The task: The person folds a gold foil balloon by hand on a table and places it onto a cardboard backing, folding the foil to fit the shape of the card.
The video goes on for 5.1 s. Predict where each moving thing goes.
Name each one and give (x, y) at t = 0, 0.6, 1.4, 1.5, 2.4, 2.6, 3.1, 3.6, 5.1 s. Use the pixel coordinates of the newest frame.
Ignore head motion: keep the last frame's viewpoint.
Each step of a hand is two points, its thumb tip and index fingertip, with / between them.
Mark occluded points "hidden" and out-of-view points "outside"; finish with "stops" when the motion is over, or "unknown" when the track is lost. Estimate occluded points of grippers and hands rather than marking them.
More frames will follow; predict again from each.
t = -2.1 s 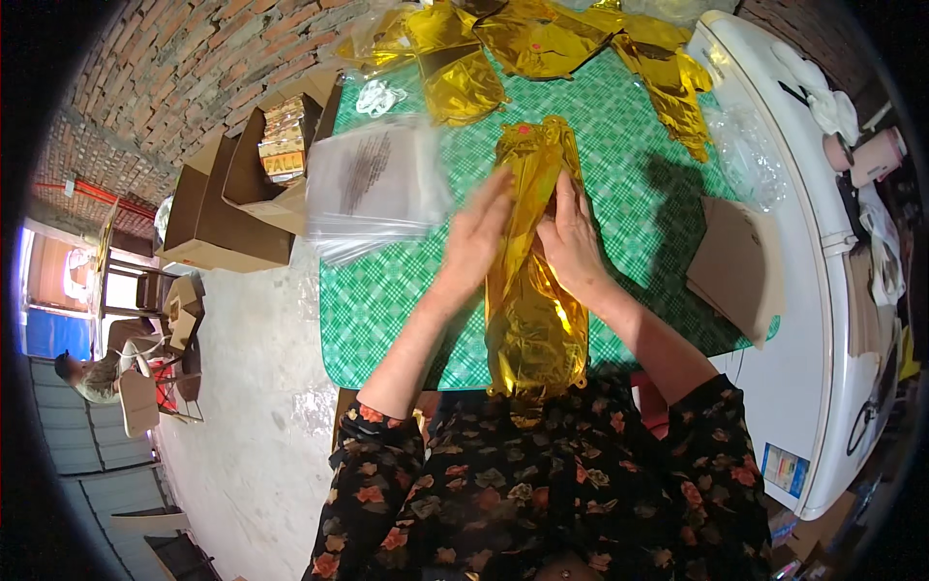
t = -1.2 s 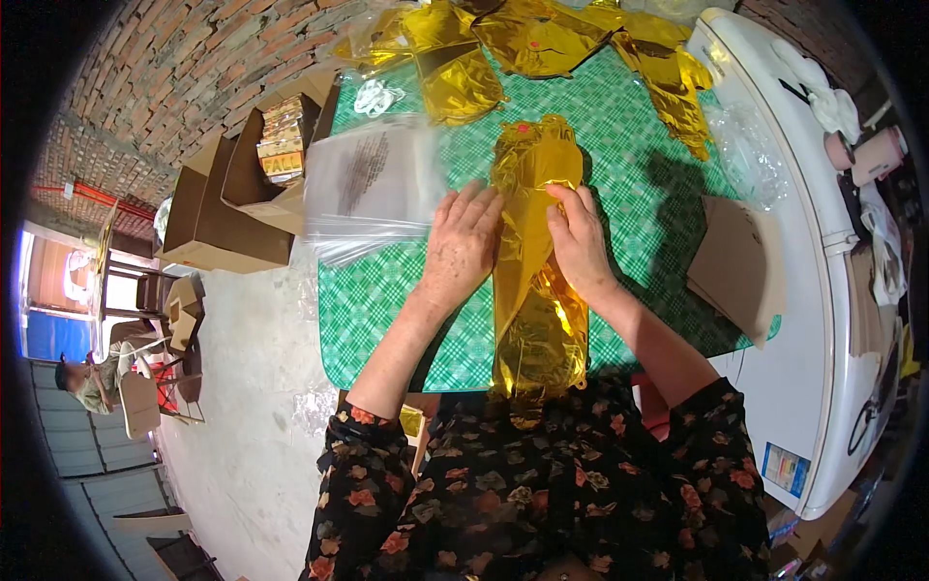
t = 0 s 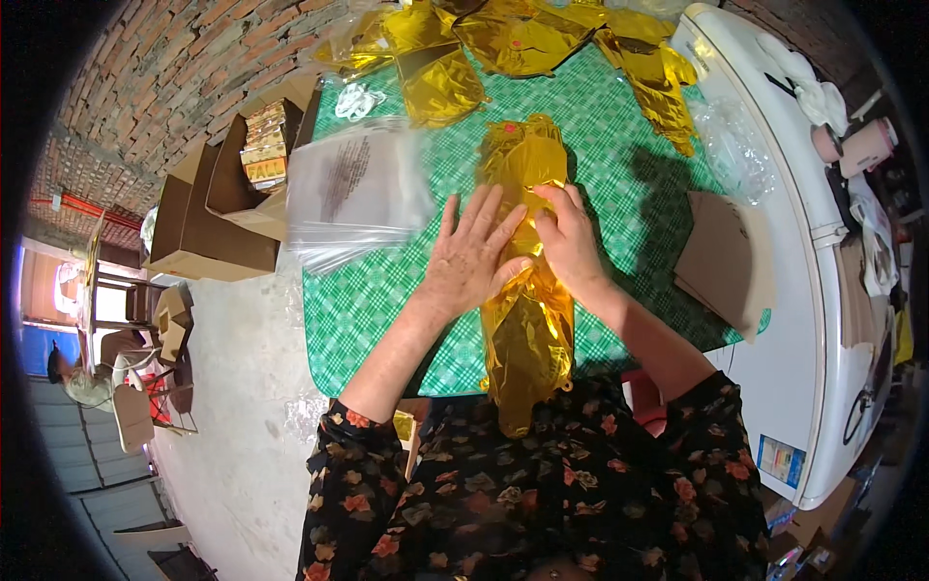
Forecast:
right hand: (541, 210)/(537, 187) (545, 155)/(548, 134) (544, 143)/(534, 135) (536, 137)/(527, 132) (533, 152)/(536, 134) (544, 171)/(541, 151) (542, 194)/(534, 163) (543, 162)/(531, 154) (538, 157)/(522, 136)

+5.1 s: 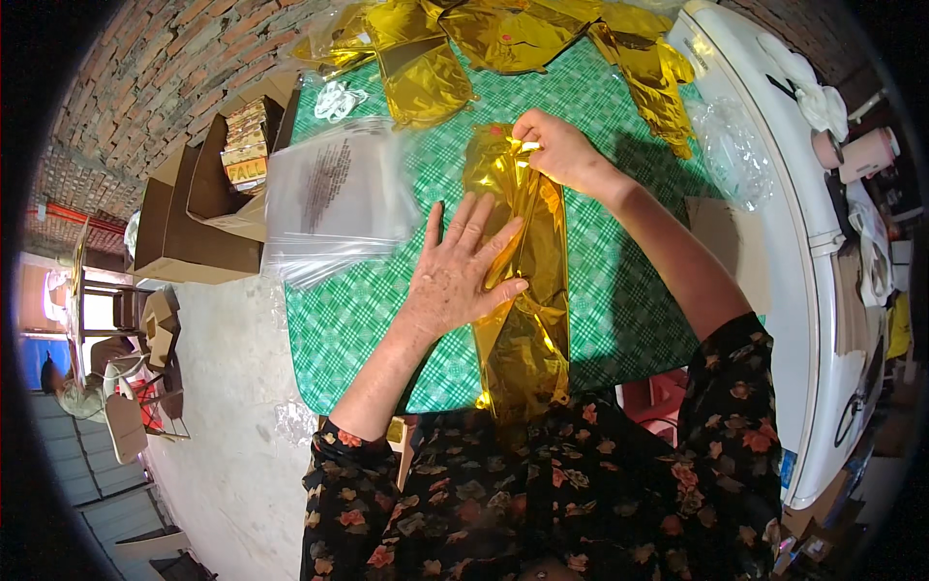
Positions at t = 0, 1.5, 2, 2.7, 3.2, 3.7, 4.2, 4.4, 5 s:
right hand: (530, 158)/(514, 136) (523, 206)/(501, 173) (521, 214)/(509, 174) (517, 218)/(531, 168) (521, 212)/(536, 155) (542, 272)/(524, 216) (532, 313)/(512, 270) (518, 349)/(495, 310) (501, 422)/(460, 381)

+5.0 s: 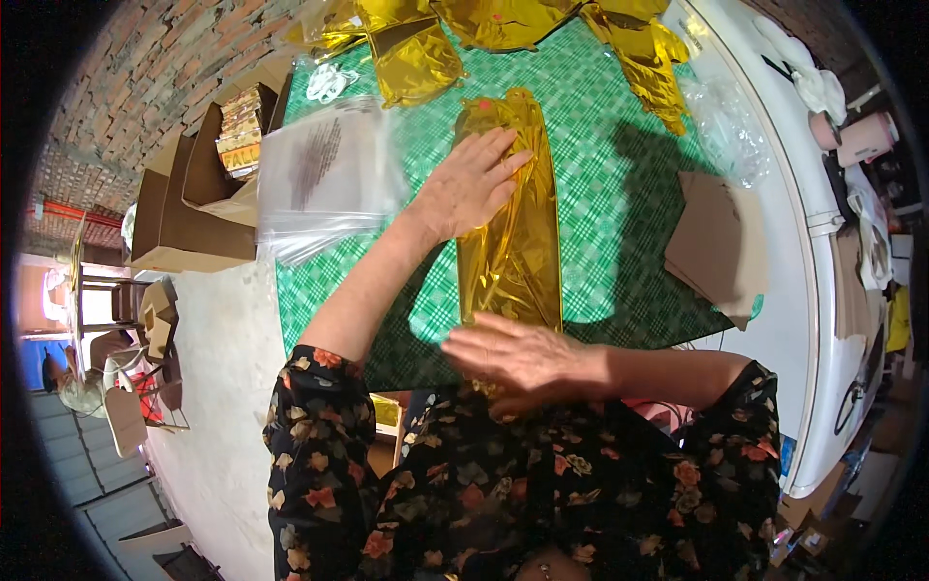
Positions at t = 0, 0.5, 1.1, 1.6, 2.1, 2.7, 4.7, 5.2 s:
left hand: (511, 185)/(528, 149) (509, 188)/(526, 152) (509, 189)/(522, 142) (512, 189)/(523, 141) (516, 193)/(531, 157) (516, 194)/(534, 160) (506, 320)/(536, 277) (507, 272)/(517, 206)
right hand: (492, 401)/(450, 359) (545, 120)/(548, 119) (513, 131)/(536, 139) (518, 128)/(521, 125) (524, 127)/(519, 118) (542, 143)/(528, 133) (493, 89)/(490, 68) (489, 89)/(489, 69)

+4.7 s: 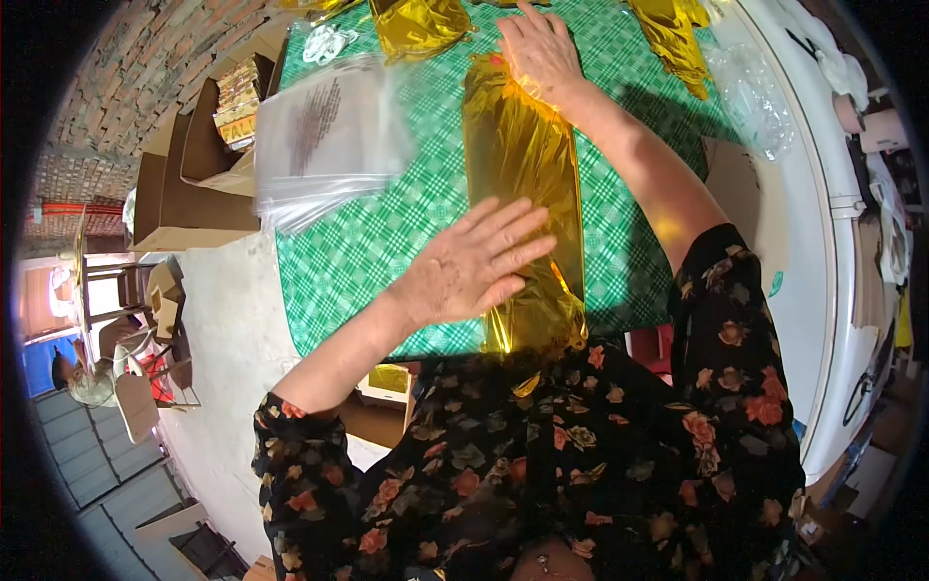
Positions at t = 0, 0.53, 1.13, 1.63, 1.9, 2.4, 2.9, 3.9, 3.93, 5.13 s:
cardboard backing card: (745, 203) (745, 203) (745, 203) (745, 203) (745, 203) (745, 203) (748, 213) (683, 197) (677, 194) (532, 99)
left hand: (523, 284)/(555, 239) (525, 232)/(537, 162) unknown
right hand: (507, 42)/(504, 21) (503, 43)/(503, 22) (501, 38)/(495, 17) (498, 106)/(474, 72) (539, 109)/(515, 64) (582, 344)/(566, 293) (695, 251)/(707, 231) (637, 190)/(635, 180) (636, 182)/(636, 175) (549, 127)/(519, 102)

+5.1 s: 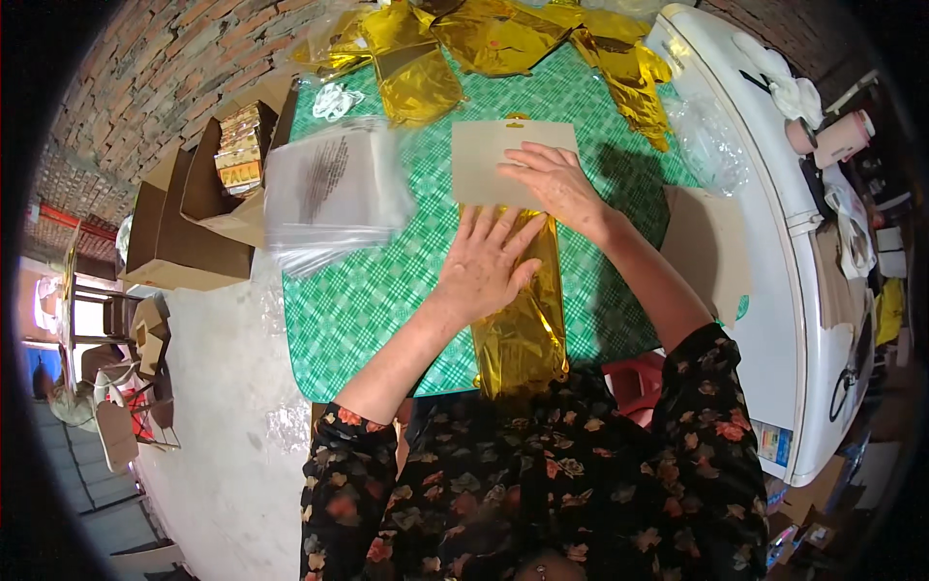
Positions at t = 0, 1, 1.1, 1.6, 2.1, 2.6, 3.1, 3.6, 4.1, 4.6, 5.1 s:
gold foil balloon: (514, 261) (514, 261) (514, 261) (514, 261) (512, 269) (511, 271) (512, 269) (512, 267) (513, 273) (515, 273) (534, 247)
cardboard backing card: (514, 163) (512, 178) (511, 178) (508, 179) (508, 180) (512, 180) (514, 180) (515, 179) (515, 185) (510, 194) (506, 195)
left hand: (538, 262)/(541, 214) (541, 265)/(526, 206) (541, 261)/(521, 207) (506, 195)/(503, 163) (512, 211)/(508, 166) (522, 215)/(514, 169) (524, 218)/(517, 170) (521, 217)/(514, 170) (513, 219)/(511, 177) (497, 227)/(508, 197) (486, 220)/(494, 216)
right hand: (528, 188)/(503, 166) (520, 206)/(496, 177) (520, 207)/(494, 177) (522, 201)/(502, 183) (522, 252)/(502, 237) (503, 317)/(480, 293) (502, 381)/(465, 334) (556, 356)/(528, 340) (546, 372)/(530, 350) (555, 370)/(538, 344) (583, 283)/(585, 277)

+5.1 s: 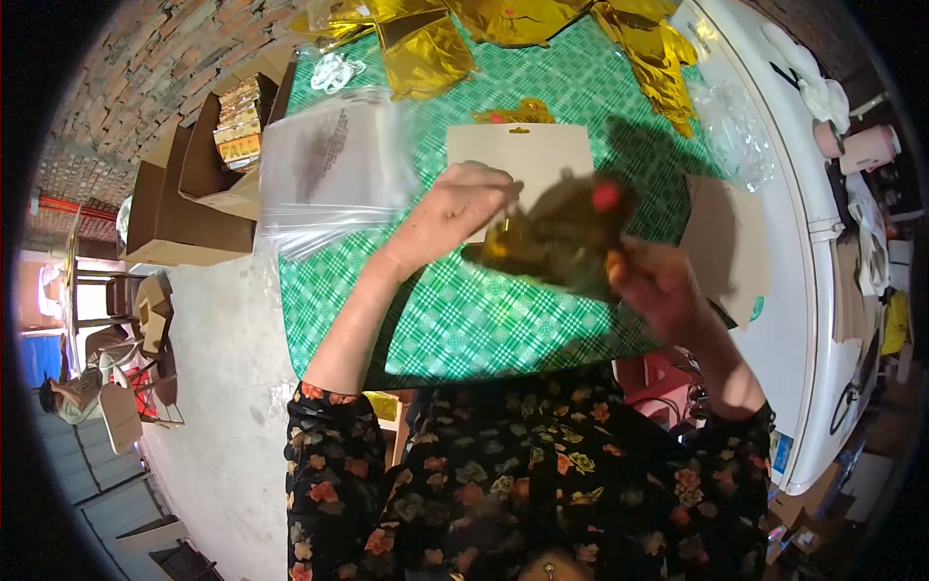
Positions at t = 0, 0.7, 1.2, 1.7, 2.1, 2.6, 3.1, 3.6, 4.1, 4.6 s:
gold foil balloon: (549, 237) (523, 175) (524, 175) (527, 173) (530, 172) (540, 170) (532, 169) stops
left hand: (496, 202)/(505, 197) (491, 178)/(494, 192) (493, 203)/(489, 185) (481, 216)/(467, 213) (486, 203)/(472, 204) (473, 207)/(472, 204) (474, 199)/(465, 200) (476, 199)/(465, 189) (474, 197)/(466, 194) (510, 214)/(502, 174)
right hand: (599, 279)/(601, 271) (578, 106)/(559, 142) (562, 193)/(561, 200) (566, 190)/(563, 198) (564, 188)/(580, 202) (572, 227)/(599, 230) (567, 209)/(593, 215) (563, 204)/(581, 201) stops

